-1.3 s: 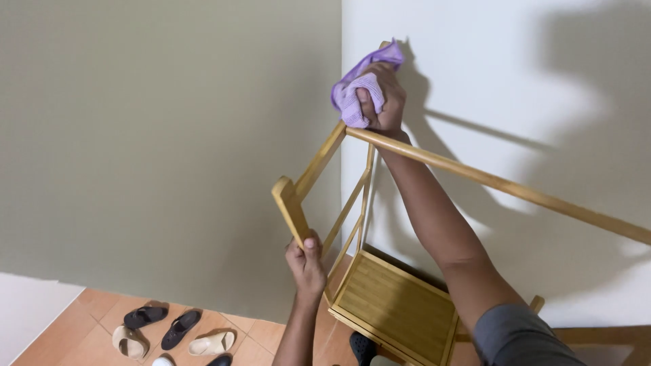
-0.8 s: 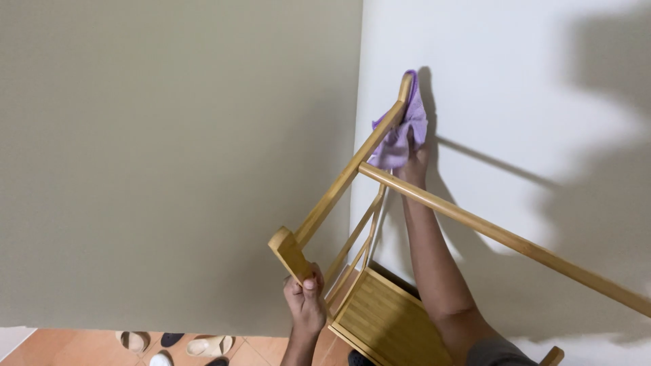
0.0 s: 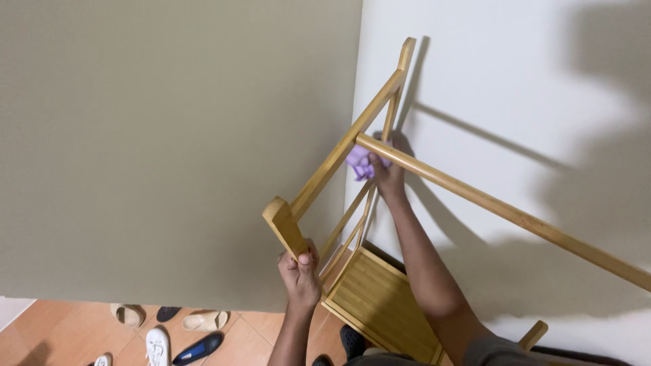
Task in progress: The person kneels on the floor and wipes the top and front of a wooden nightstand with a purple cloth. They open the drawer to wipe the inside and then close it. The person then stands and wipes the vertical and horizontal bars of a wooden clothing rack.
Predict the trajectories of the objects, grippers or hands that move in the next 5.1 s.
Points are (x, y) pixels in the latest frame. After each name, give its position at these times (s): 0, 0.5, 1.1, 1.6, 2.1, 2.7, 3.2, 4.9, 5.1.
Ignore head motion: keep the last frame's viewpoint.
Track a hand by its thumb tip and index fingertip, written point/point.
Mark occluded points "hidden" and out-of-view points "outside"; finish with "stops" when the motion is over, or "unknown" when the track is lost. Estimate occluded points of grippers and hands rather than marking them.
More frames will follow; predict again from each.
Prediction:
purple cloth: (363, 162) (380, 127) (335, 240) (350, 286) (357, 222) (387, 160) (378, 215) (371, 245) (346, 275)
left hand: (303, 256)/(305, 265) (305, 266)/(311, 265) (307, 270)/(311, 274) (320, 270)/(313, 246) (329, 278)/(334, 281) (334, 274)/(341, 280) (335, 273)/(339, 282) unknown
right hand: (374, 147)/(377, 139) (382, 124)/(392, 107) (344, 244)/(336, 240) (360, 283)/(351, 278) (368, 214)/(361, 215) (385, 172)/(396, 156) (371, 218)/(372, 209) (365, 257)/(371, 245) (343, 291)/(342, 275)

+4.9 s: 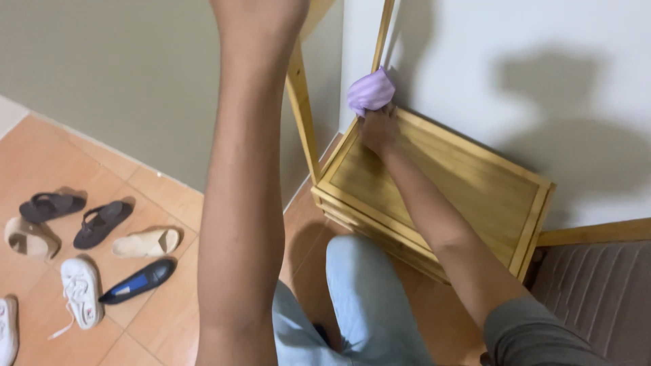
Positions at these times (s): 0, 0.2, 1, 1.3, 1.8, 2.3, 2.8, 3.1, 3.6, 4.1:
purple cloth: (370, 93) (333, 133) (267, 140) (303, 169) (315, 234) (354, 242) (367, 198) (358, 157) (466, 209) (362, 227)
right hand: (361, 111)/(369, 96) (329, 157)/(328, 136) (321, 236)/(320, 202) (352, 222)/(360, 194) (354, 224)/(362, 199) (357, 227)/(361, 202) (360, 189)/(370, 169) (356, 157)/(351, 140) (452, 205)/(477, 190) (364, 213)/(359, 210)

